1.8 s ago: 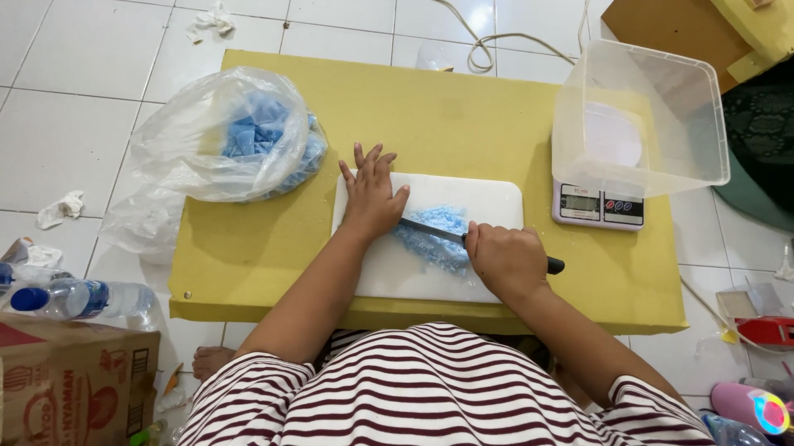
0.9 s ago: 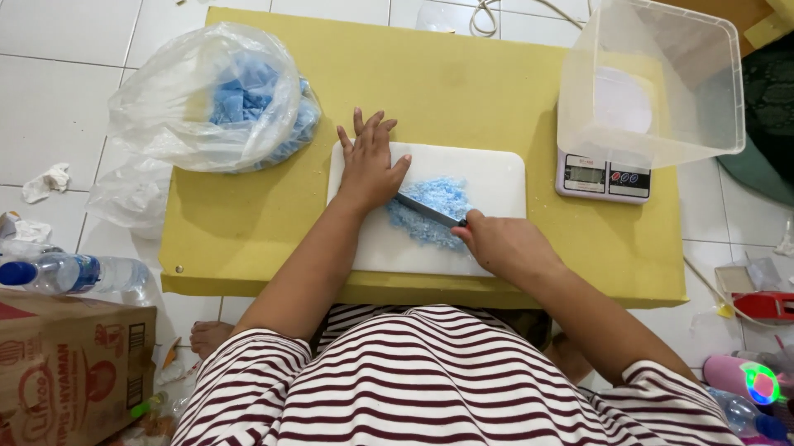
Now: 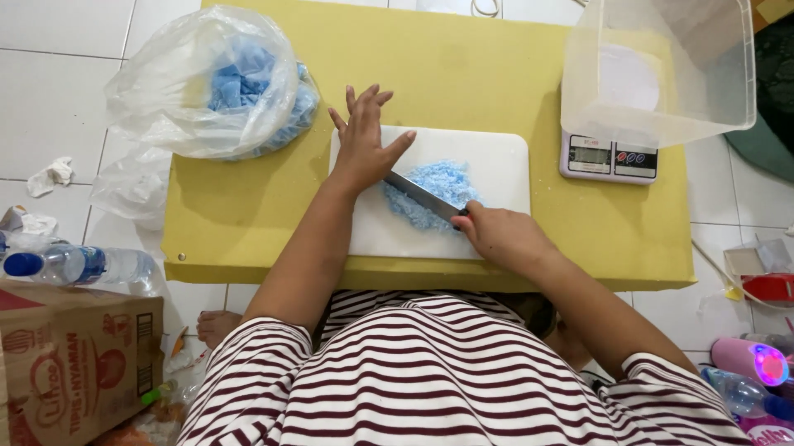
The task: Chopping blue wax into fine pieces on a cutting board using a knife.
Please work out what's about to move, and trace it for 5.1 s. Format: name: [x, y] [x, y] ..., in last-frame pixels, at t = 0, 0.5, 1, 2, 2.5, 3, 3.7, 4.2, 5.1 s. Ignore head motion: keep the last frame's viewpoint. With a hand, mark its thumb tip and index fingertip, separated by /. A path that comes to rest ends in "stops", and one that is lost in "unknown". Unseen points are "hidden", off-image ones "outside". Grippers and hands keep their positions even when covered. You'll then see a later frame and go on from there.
kitchen knife with black and red handle: [449, 213] [433, 235] [447, 215] [486, 227] [496, 185] [480, 175] [477, 177] [476, 173] [474, 168]
left hand: [415, 135]/[392, 97] [338, 143]/[326, 124] [358, 159]/[349, 140] [351, 158]/[347, 142] [351, 158]/[346, 142] [381, 136]/[375, 118] [419, 140]/[404, 108] [416, 140]/[403, 104] [407, 141]/[395, 108]
right hand: [457, 217]/[478, 227] [443, 249]/[465, 256] [456, 227]/[478, 236] [504, 241]/[519, 239] [509, 193]/[529, 197] [495, 165]/[507, 189] [491, 164]/[508, 185] [501, 153]/[514, 184] [500, 145]/[509, 175]

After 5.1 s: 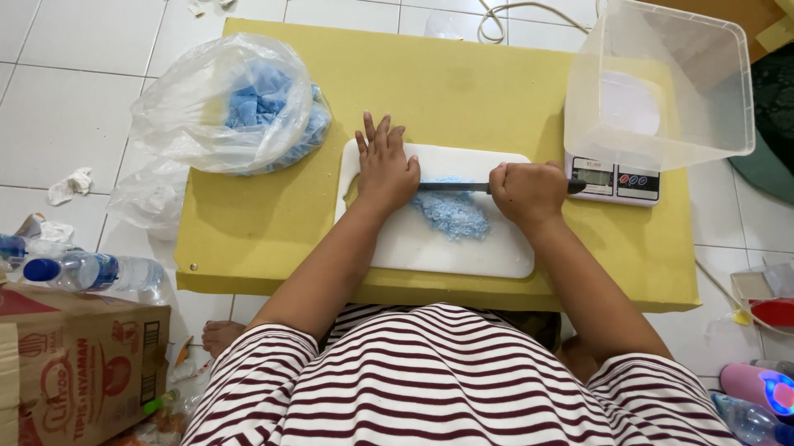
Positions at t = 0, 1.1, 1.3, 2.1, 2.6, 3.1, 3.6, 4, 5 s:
kitchen knife with black and red handle: [479, 187] [473, 179] [475, 172] [472, 177] [474, 181] [473, 187] [475, 189] [475, 195] [469, 204]
right hand: [505, 166]/[513, 195] [495, 160]/[504, 179] [499, 151]/[508, 172] [494, 161]/[506, 181] [498, 161]/[506, 189] [497, 169]/[504, 196] [500, 170]/[508, 203] [499, 177]/[506, 211] [475, 198]/[498, 218]

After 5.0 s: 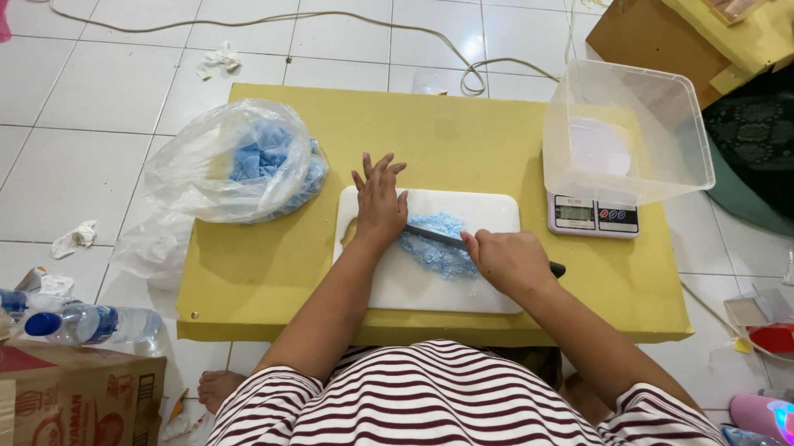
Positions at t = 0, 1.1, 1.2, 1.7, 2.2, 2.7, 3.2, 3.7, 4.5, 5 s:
kitchen knife with black and red handle: [462, 244] [454, 253] [452, 255] [449, 259] [448, 264] [446, 268] [446, 267] [442, 283] [479, 283] [453, 261]
left hand: [403, 194]/[402, 166] [418, 210]/[409, 178] [419, 210]/[412, 177] [417, 212]/[411, 178] [419, 215]/[416, 181] [421, 219]/[420, 183] [420, 214]/[419, 181] [347, 178]/[352, 160] [351, 177]/[353, 161] [347, 177]/[344, 162]
right hand: [466, 238]/[489, 255] [461, 256]/[486, 266] [462, 260]/[484, 271] [456, 264]/[478, 276] [458, 270]/[476, 281] [452, 278]/[473, 284] [450, 272]/[471, 280] [455, 298]/[469, 307] [509, 294]/[522, 301] [475, 269]/[483, 270]

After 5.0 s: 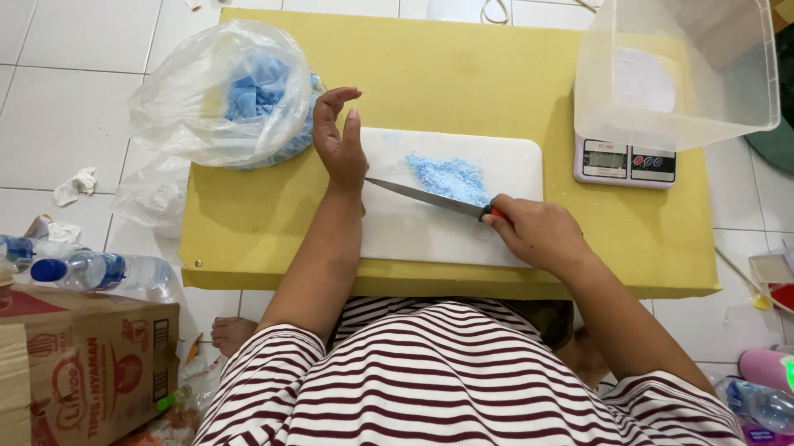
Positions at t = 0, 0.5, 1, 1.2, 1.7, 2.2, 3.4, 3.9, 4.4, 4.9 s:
kitchen knife with black and red handle: [466, 208] [483, 234] [491, 228] [491, 224] [494, 216] [490, 217] [491, 227] [486, 225] [491, 228] [489, 217]
left hand: [350, 111]/[347, 93] [417, 146]/[412, 126] [428, 174]/[407, 143] [432, 179]/[418, 140] [433, 182]/[420, 149] [432, 176]/[422, 144] [431, 179]/[421, 150] [433, 176]/[425, 146] [435, 179]/[426, 153] [433, 179]/[421, 149]
right hand: [490, 216]/[498, 218] [501, 230]/[525, 248] [511, 220]/[525, 242] [511, 215]/[523, 234] [518, 200]/[529, 225] [517, 200]/[527, 224] [516, 210]/[525, 239] [514, 209]/[522, 237] [518, 214]/[527, 240] [517, 200]/[526, 226]

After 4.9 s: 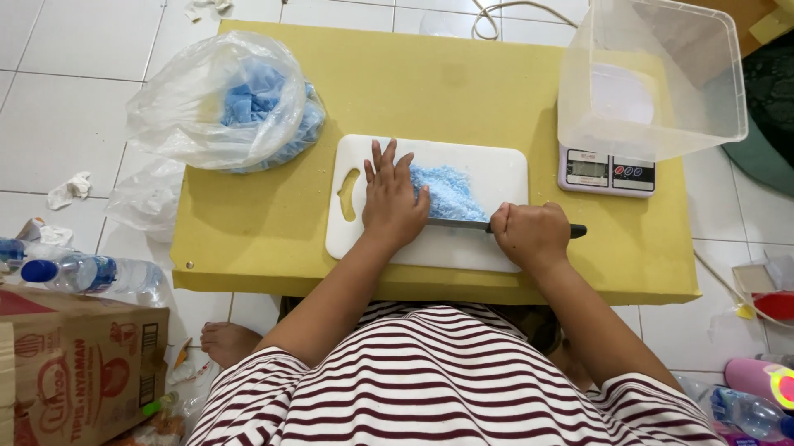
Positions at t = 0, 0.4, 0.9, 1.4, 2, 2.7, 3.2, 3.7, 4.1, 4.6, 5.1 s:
kitchen knife with black and red handle: [479, 225] [480, 217] [482, 209] [479, 203] [479, 192] [471, 181] [467, 180] [464, 178] [461, 176] [460, 165] [466, 172]
left hand: [424, 188]/[412, 159] [424, 188]/[414, 158] [422, 187]/[412, 158] [420, 187]/[410, 159] [412, 186]/[405, 158] [404, 181]/[400, 157] [403, 176]/[399, 153] [400, 175]/[397, 151] [398, 173]/[394, 151] [395, 175]/[391, 153] [400, 173]/[398, 151]
right hand: [505, 209]/[515, 234] [507, 195]/[517, 222] [509, 187]/[522, 214] [503, 179]/[515, 206] [502, 168]/[514, 190] [492, 155]/[506, 178] [484, 155]/[496, 173] [479, 154]/[493, 171] [477, 153]/[490, 166] [476, 138]/[492, 158] [485, 146]/[500, 166]

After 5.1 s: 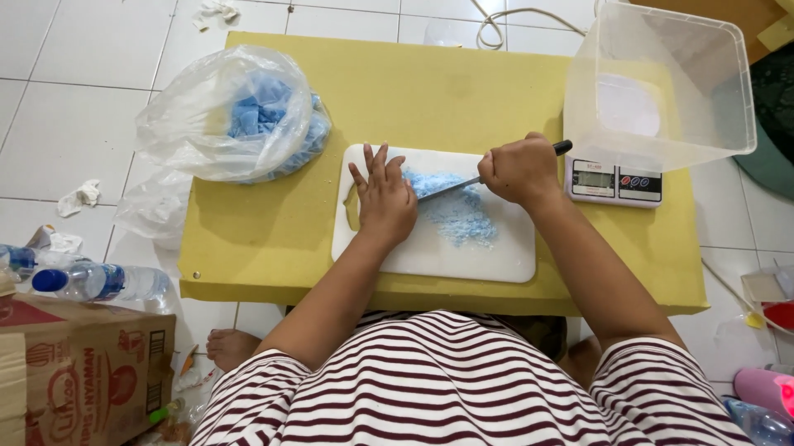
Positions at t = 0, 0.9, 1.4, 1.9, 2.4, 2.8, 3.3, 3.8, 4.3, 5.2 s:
kitchen knife with black and red handle: [471, 182] [482, 192] [487, 196] [490, 206] [489, 216] [490, 222] [484, 229] [480, 235] [479, 242] [496, 209]
left hand: [406, 184]/[404, 162] [425, 168]/[407, 143] [424, 170]/[408, 142] [426, 170]/[412, 143] [432, 170]/[420, 141] [433, 171]/[420, 143] [433, 172]/[424, 143] [435, 173]/[428, 143] [440, 176]/[431, 144] [358, 152]/[352, 130]
right hand: [491, 157]/[505, 177] [505, 172]/[515, 195] [513, 178]/[523, 203] [518, 186]/[527, 216] [514, 202]/[524, 229] [513, 211]/[523, 241] [511, 218]/[518, 248] [507, 224]/[513, 257] [500, 234]/[506, 266] [506, 220]/[525, 224]

